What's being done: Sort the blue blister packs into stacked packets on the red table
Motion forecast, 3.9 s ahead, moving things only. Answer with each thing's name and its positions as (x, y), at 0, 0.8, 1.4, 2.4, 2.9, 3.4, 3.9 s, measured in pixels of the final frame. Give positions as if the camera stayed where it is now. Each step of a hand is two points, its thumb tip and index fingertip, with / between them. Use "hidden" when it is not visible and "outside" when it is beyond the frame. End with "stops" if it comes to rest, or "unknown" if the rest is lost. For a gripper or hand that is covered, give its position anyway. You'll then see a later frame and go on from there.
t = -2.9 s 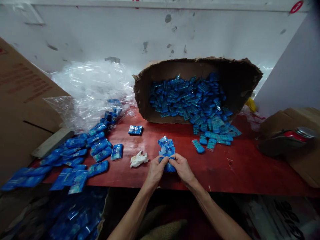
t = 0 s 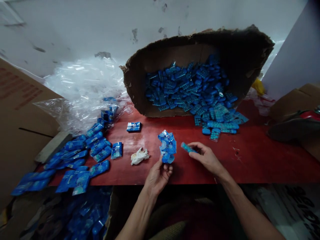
blue plastic packet sleeve: (167, 157) (169, 162) (167, 163) (162, 161) (162, 161) (165, 162) (167, 164)
blue blister pack: (189, 149) (183, 164) (177, 168) (176, 169) (172, 169) stops
left hand: (164, 157)/(164, 162) (164, 159)/(166, 168) (166, 160)/(167, 161) (168, 160)/(170, 162) (167, 161)/(170, 165) (168, 164)/(175, 167) (171, 167)/(177, 175)
right hand: (189, 154)/(187, 148) (184, 169)/(179, 160) (179, 173)/(177, 163) (175, 172)/(175, 165) (174, 174)/(175, 167) (175, 177)/(174, 153) (177, 175)/(172, 157)

